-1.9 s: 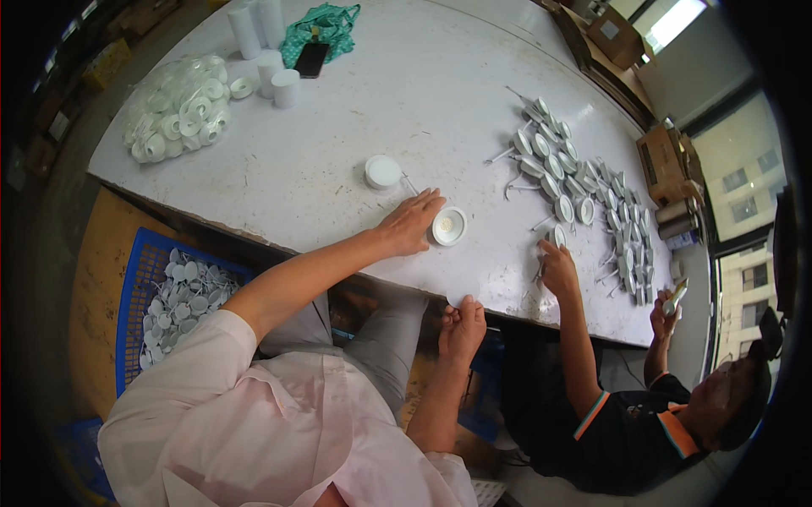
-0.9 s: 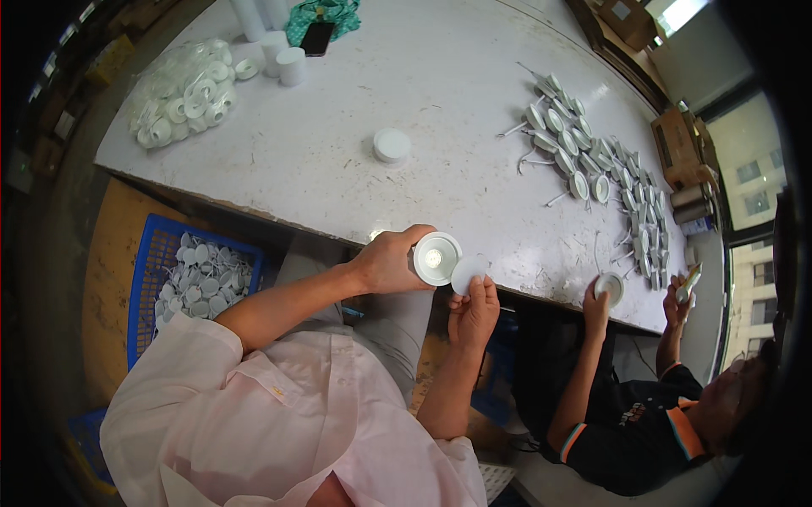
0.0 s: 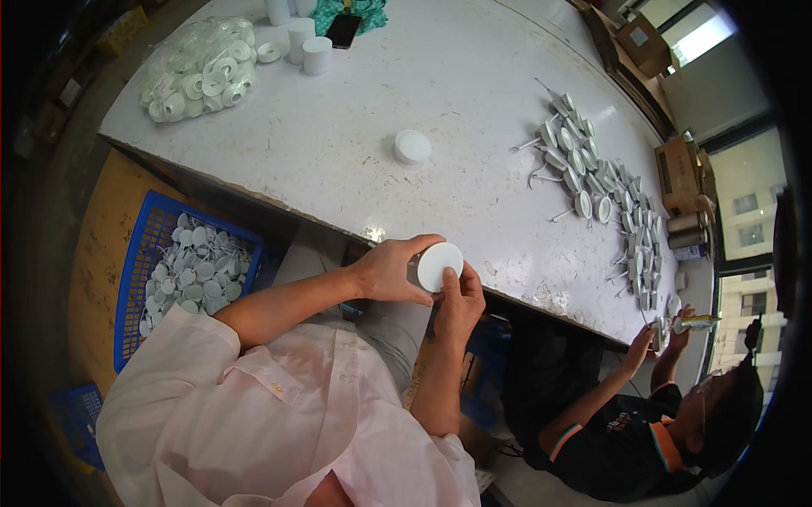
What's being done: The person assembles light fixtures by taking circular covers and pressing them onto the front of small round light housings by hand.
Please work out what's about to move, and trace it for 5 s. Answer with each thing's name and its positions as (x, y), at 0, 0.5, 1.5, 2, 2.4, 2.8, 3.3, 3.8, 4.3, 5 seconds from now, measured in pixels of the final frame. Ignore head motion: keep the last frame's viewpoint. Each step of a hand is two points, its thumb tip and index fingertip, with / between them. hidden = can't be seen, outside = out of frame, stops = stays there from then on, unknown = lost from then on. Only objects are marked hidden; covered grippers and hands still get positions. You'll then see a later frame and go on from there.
round white light housing: (438, 267) (432, 269) (208, 282) hidden hidden hidden hidden hidden hidden hidden
white circular cover: (441, 266) (433, 268) (209, 281) hidden hidden hidden hidden hidden hidden hidden
stack of white circular covers: (301, 30) (301, 30) (301, 30) (301, 30) (301, 30) (308, 39) (308, 42) (306, 41) (302, 36) (400, 112)
left hand: (433, 297)/(442, 246) (430, 264)/(434, 246) (202, 276)/(201, 278) (251, 195)/(246, 177) (298, 54)/(311, 13) (292, 57)/(320, 33) (295, 56)/(316, 39) (293, 54)/(310, 39) (290, 48)/(308, 32) (381, 117)/(408, 108)
right hand: (447, 271)/(456, 260) (439, 269)/(452, 274) (409, 198)/(442, 176) (416, 212)/(449, 190) (429, 240)/(450, 221) (426, 244)/(436, 228) (422, 241)/(423, 230) (418, 239)/(419, 233) (417, 238)/(416, 232) (412, 239)/(412, 229)

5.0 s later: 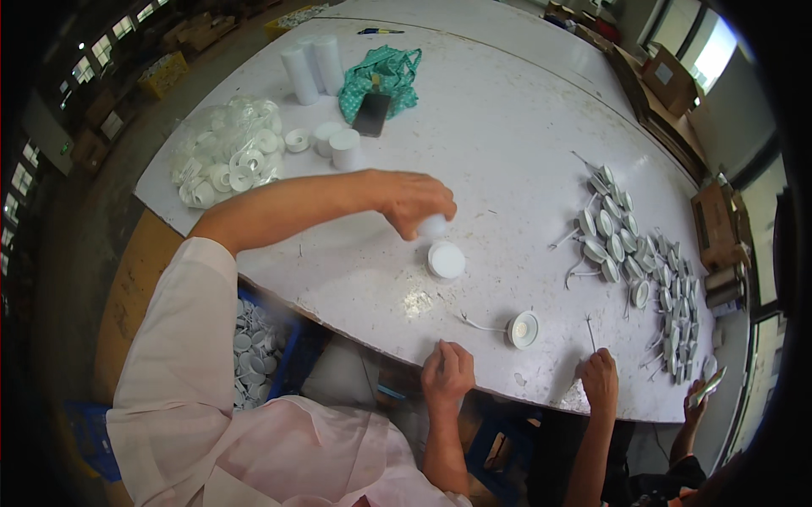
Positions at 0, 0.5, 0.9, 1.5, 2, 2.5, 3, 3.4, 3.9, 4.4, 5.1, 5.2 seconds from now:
stack of white circular covers: (431, 226) (447, 262) (450, 264) (448, 258) stops
round white light housing: (523, 330) (523, 330) (523, 330) (525, 335) (418, 372) (375, 379) (341, 362) (353, 371) (357, 374) (379, 370) (391, 367) (390, 367)
white circular cover: hidden hidden hidden hidden hidden hidden hidden (468, 240) (478, 255) (461, 333) (396, 361) (395, 361)
left hand: (412, 230)/(440, 217) (431, 263)/(448, 256) (433, 267)/(457, 255) (440, 288)/(488, 253) (394, 401)/(404, 350) (380, 391)/(371, 350) (365, 388)/(350, 340) (369, 395)/(356, 348) (371, 397)/(360, 351) (390, 394)/(382, 343) (399, 376)/(395, 338) (397, 373)/(393, 338)
right hand: (443, 352)/(443, 344) (436, 354)/(438, 347) (479, 355)/(501, 346) (502, 341)/(551, 325) (408, 386)/(448, 345) (367, 401)/(411, 353) (413, 340)/(440, 312) (477, 245)/(481, 262) (492, 260)/(486, 263) (469, 338)/(469, 333) (409, 363)/(415, 355) (407, 363)/(414, 355)

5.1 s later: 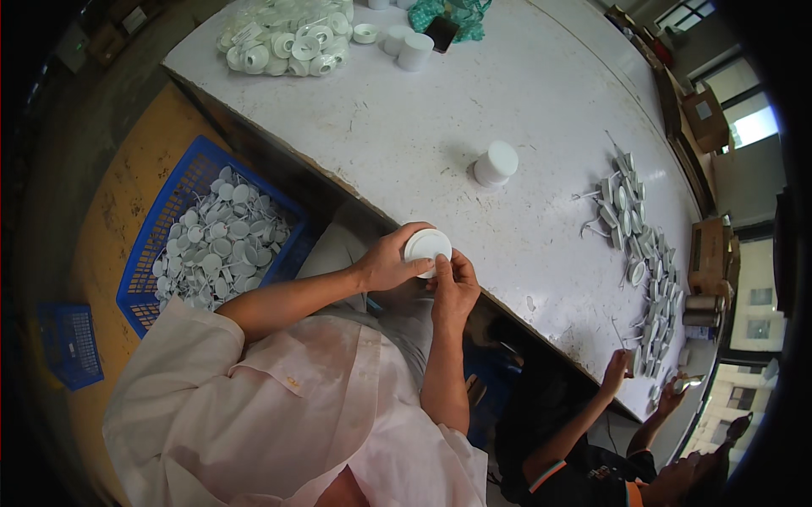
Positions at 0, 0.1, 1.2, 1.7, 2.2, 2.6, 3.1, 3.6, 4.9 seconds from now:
round white light housing: (426, 253) (425, 253) (336, 226) hidden hidden hidden hidden hidden hidden
white circular cover: (428, 252) (426, 252) (337, 225) hidden hidden hidden hidden hidden hidden
round white light housing: hidden hidden (555, 230) (553, 231) (514, 249) (499, 255) (486, 230) (415, 225) (429, 235)
white circular cover: hidden hidden hidden hidden hidden hidden hidden (504, 158) (506, 226)
left hand: (431, 265)/(431, 228) (429, 262)/(430, 228) (341, 225)/(335, 208) (193, 245)/(188, 242) (320, 244)/(323, 235) (479, 276)/(484, 229) (486, 262)/(477, 213) (420, 256)/(409, 208) (430, 268)/(425, 210)
right hand: (441, 256)/(444, 252) (438, 255)/(443, 251) (500, 250)/(508, 246) (499, 251)/(506, 249) (459, 284)/(463, 282) (433, 296)/(438, 291) (427, 298)/(433, 290) (514, 168)/(515, 184) (513, 232)/(513, 234)

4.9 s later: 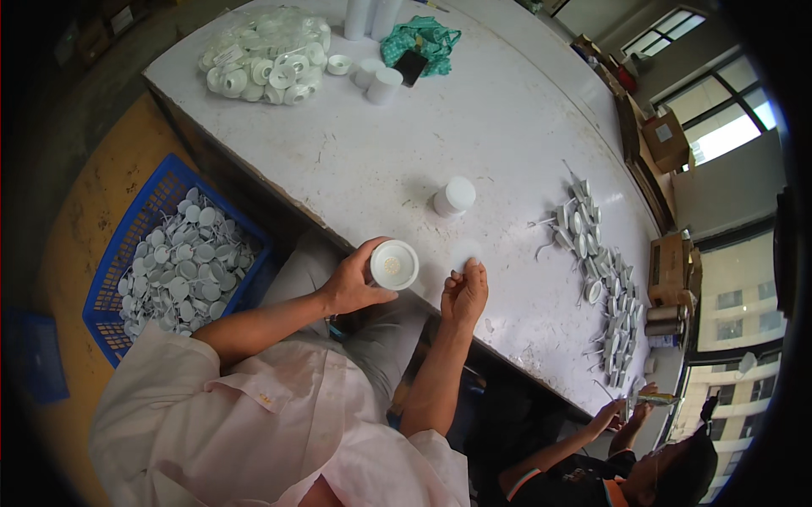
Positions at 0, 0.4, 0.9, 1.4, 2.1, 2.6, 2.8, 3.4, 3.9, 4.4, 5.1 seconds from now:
round white light housing: (393, 265) (397, 266) (390, 267) (386, 268) (384, 273) (384, 273) (383, 274) (382, 275) (353, 264) (184, 257) hidden
white circular cover: (466, 256) (410, 276) (392, 265) (388, 267) (383, 271) (385, 271) (384, 273) (382, 274) (354, 264) (184, 257) hidden
round white light housing: hidden hidden hidden hidden hidden hidden hidden (495, 235) (495, 235) (498, 237) (478, 293)
left hand: (394, 295)/(389, 241) (399, 294)/(397, 244) (395, 281)/(391, 244) (390, 274)/(388, 246) (384, 275)/(387, 253) (385, 267)/(386, 252) (383, 268)/(385, 253) (382, 282)/(386, 254) (350, 271)/(357, 243) (188, 258)/(183, 250) (369, 314)/(388, 276)
right hand: (472, 261)/(472, 263) (419, 278)/(418, 270) (405, 273)/(411, 263) (397, 272)/(406, 264) (393, 275)/(399, 272) (393, 276)/(400, 271) (391, 276)/(400, 271) (393, 279)/(400, 277) (409, 278)/(417, 269) (486, 242)/(518, 240) (459, 304)/(514, 290)

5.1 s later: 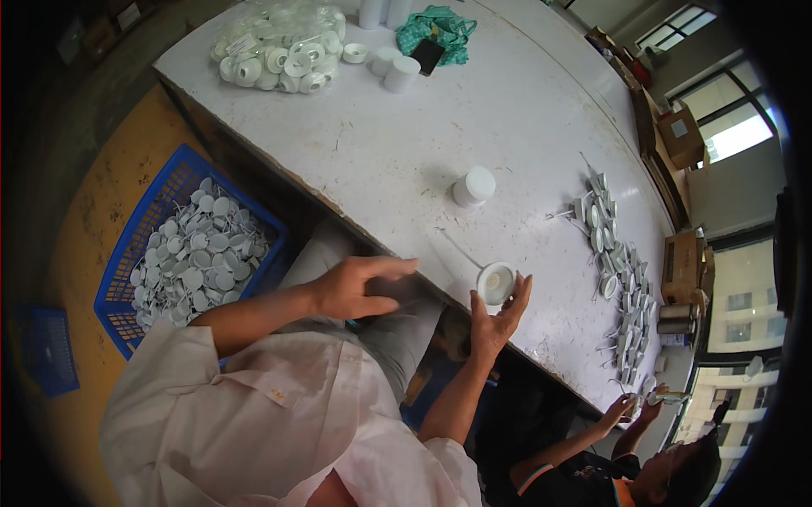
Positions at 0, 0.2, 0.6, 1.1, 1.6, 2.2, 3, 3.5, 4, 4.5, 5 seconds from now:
round white light housing: (496, 283) (445, 291) (396, 265) (379, 268) (390, 265) (407, 261) (407, 266) (404, 272) (396, 275) (248, 230) hidden
white circular cover: hidden hidden hidden (484, 186) (489, 226) (428, 268) (407, 265) (405, 270) (396, 276) (247, 229) hidden
round white light housing: hidden hidden hidden hidden hidden hidden hidden hidden (524, 259) (524, 259) (493, 229)
left hand: (386, 303)/(406, 264) (421, 314)/(449, 260) (387, 300)/(408, 251) (378, 298)/(390, 257) (387, 297)/(398, 249) (406, 288)/(413, 243) (405, 272)/(412, 247) (401, 277)/(413, 254) (398, 266)/(406, 259) (246, 227)/(245, 220) (178, 250)/(169, 247)
right hand: (476, 294)/(531, 280) (429, 312)/(484, 270) (433, 278)/(460, 240) (490, 189)/(488, 207) (498, 232)/(492, 236) (441, 285)/(441, 272) (415, 293)/(413, 271) (414, 301)/(414, 278) (409, 278)/(417, 284) (480, 251)/(493, 256) (480, 271)/(482, 277)

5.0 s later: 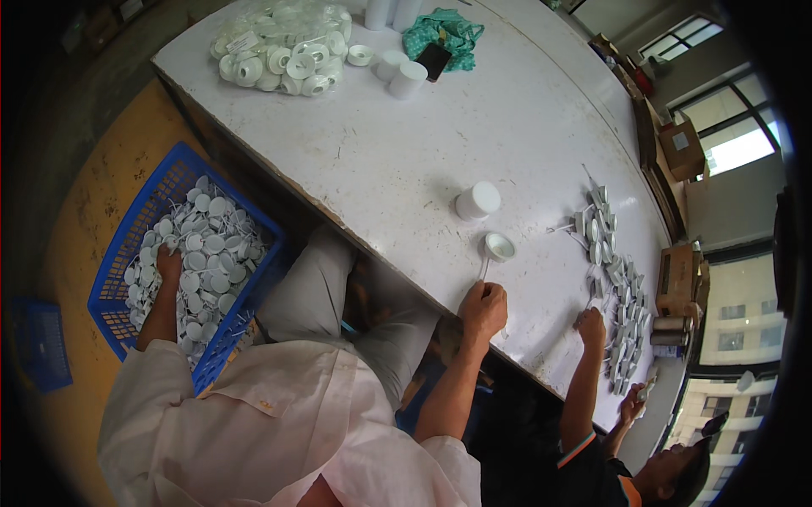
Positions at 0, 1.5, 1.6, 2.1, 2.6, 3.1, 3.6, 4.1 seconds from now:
round white light housing: (497, 247) (388, 275) (378, 276) (377, 278) (400, 274) (402, 279) (399, 282) (390, 284)
white circular cover: hidden hidden (488, 199) (501, 222) (459, 273) (405, 275) (400, 278) (392, 281)
left hand: (177, 249)/(168, 245) (396, 300)/(388, 253) (390, 301)/(381, 254) (389, 305)/(381, 256) (403, 303)/(403, 248) (410, 289)/(408, 255) (401, 283)/(406, 256) (392, 280)/(400, 261)
right hand: (481, 286)/(483, 292) (496, 220)/(492, 234) (496, 206)/(494, 223) (510, 228)/(506, 235) (469, 277)/(468, 278) (420, 280)/(423, 278) (413, 281)/(417, 278) (403, 284)/(414, 289)

